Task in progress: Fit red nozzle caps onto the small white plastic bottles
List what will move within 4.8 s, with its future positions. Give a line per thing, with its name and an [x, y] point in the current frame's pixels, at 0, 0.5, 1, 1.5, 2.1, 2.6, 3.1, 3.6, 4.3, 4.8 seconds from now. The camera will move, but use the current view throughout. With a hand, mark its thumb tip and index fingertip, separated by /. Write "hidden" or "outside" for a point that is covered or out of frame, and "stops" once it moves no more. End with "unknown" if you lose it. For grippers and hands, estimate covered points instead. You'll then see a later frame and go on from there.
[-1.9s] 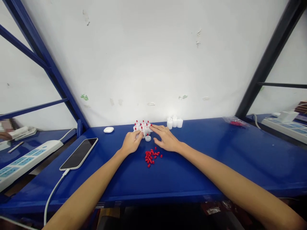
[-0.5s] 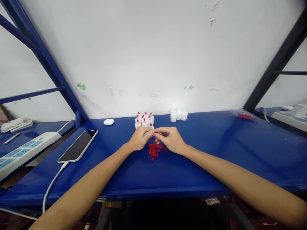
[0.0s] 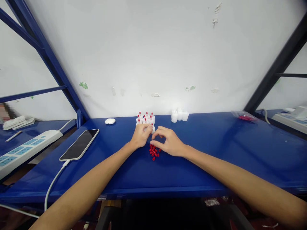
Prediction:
white nozzle top: hidden hidden hidden hidden hidden [150, 127] [148, 125] [147, 135] [146, 135] hidden
red nozzle cap: hidden hidden hidden hidden [154, 131] [153, 131] [150, 131] [148, 131] hidden hidden
red nozzle cap: hidden hidden hidden hidden hidden hidden hidden hidden [155, 147] [152, 128]
left hand: [152, 126]/[150, 135] [137, 115]/[142, 117] [146, 122]/[149, 126] [150, 125]/[152, 134] [150, 126]/[154, 132] [155, 131]/[157, 127] [151, 127]/[152, 125] [139, 122]/[144, 121] [146, 128]/[146, 133] [149, 124]/[152, 130]
right hand: [152, 141]/[152, 139] [159, 127]/[150, 122] [160, 130]/[157, 128] [159, 142]/[154, 142] [157, 134]/[153, 133] [154, 134]/[153, 129] [153, 139]/[144, 138] [154, 137]/[146, 136] [157, 147]/[156, 148] [152, 130]/[151, 129]

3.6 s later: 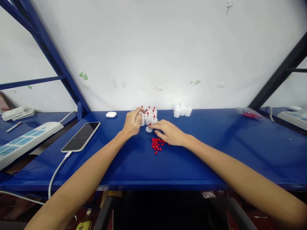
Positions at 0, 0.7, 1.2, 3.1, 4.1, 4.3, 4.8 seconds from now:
white plastic bottle: [177, 112] [177, 112] [177, 112] [177, 111] [170, 110] [159, 115] [151, 120]
red nozzle cap: hidden [157, 141] [154, 122] [148, 122] [148, 122] hidden hidden
left hand: [142, 115]/[146, 115] [148, 121]/[148, 126] [152, 117]/[155, 124] unknown
right hand: [157, 131]/[148, 130] [160, 141]/[158, 142] [155, 124]/[154, 123] [179, 112]/[174, 106] [168, 115]/[166, 108] [158, 124]/[154, 109] [152, 128]/[153, 104]

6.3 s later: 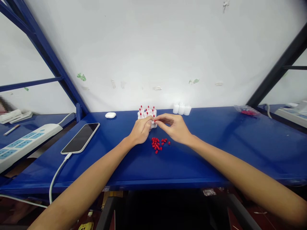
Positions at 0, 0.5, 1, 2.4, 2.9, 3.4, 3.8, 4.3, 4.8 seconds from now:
left hand: [151, 121]/[154, 127] [152, 117]/[148, 129] [143, 112]/[143, 126] [144, 115]/[148, 118] [147, 118]/[150, 124] [146, 119]/[147, 130] [149, 121]/[149, 131] [149, 121]/[148, 129] [153, 123]/[154, 125]
right hand: [156, 122]/[153, 121] [153, 131]/[151, 119] [154, 126]/[145, 119] [156, 128]/[151, 128] [155, 137]/[153, 140] [152, 130]/[152, 131] [152, 129]/[152, 129] [152, 127]/[150, 128] [152, 128]/[151, 123]

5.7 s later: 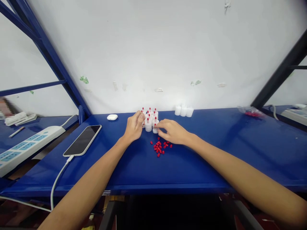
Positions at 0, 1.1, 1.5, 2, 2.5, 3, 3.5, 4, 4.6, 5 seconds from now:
red nozzle cap: hidden [154, 125] [153, 127] [154, 122] [154, 118] hidden hidden hidden hidden hidden
red nozzle cap: [152, 142] [152, 142] [152, 142] [152, 142] [152, 142] [152, 142] [152, 142] [147, 141] [151, 125] hidden
left hand: [144, 114]/[145, 121] [151, 121]/[151, 132] [153, 123]/[150, 134] [152, 125]/[150, 122] [144, 118]/[145, 115] [147, 119]/[145, 126] [148, 118]/[147, 129] [147, 117]/[149, 125] [148, 118]/[151, 124] [154, 123]/[152, 124]
right hand: [158, 130]/[153, 130] [156, 128]/[155, 127] [154, 129]/[152, 128] [154, 133]/[150, 132] [159, 127]/[150, 121] [158, 132]/[152, 130] [152, 137]/[153, 140] [149, 142]/[148, 142] [153, 128]/[151, 126] [152, 127]/[150, 126]

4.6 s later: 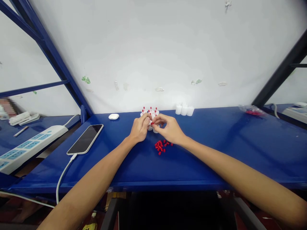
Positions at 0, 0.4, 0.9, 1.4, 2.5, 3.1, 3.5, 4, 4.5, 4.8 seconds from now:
white plastic bottle: [190, 111] [190, 111] [190, 111] [190, 111] [190, 109] [150, 123] [149, 122] [150, 123] [151, 124] [151, 126]
red nozzle cap: hidden hidden hidden hidden hidden hidden hidden [162, 141] [158, 123] [159, 121]
left hand: [149, 118]/[152, 123] [155, 122]/[153, 123] [149, 121]/[147, 115] [142, 114]/[145, 113] [149, 118]/[152, 124] [147, 118]/[150, 115] [150, 116]/[153, 119] [154, 120]/[156, 123] [156, 123]/[158, 125] [155, 123]/[157, 126]
right hand: [154, 127]/[152, 125] [153, 126]/[151, 125] [157, 129]/[148, 128] [162, 126]/[153, 121] [189, 113]/[192, 104] [148, 131]/[146, 116] [154, 126]/[151, 113] [164, 142]/[165, 143] [161, 125]/[157, 124] [161, 123]/[157, 122]

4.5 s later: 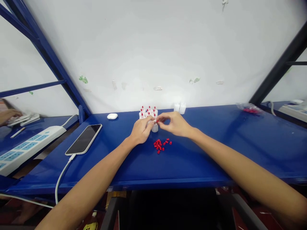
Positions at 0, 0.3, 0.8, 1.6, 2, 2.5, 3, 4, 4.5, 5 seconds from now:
white nozzle top: hidden hidden hidden [153, 127] [157, 129] [157, 136] [162, 131] [159, 132] stops
left hand: [154, 122]/[156, 124] [154, 122]/[155, 125] [156, 120]/[152, 128] [154, 120]/[150, 133] [149, 115]/[149, 129] [150, 117]/[149, 129] [149, 122]/[151, 129] [154, 120]/[150, 131] [153, 120]/[149, 130] [154, 122]/[153, 128]
right hand: [159, 124]/[155, 123] [159, 122]/[156, 121] [156, 125]/[154, 120] [157, 129]/[155, 126] [158, 120]/[160, 122] [157, 133]/[157, 132] [162, 135]/[159, 137] [157, 127]/[155, 126] [156, 126]/[154, 124] [156, 126]/[150, 123]

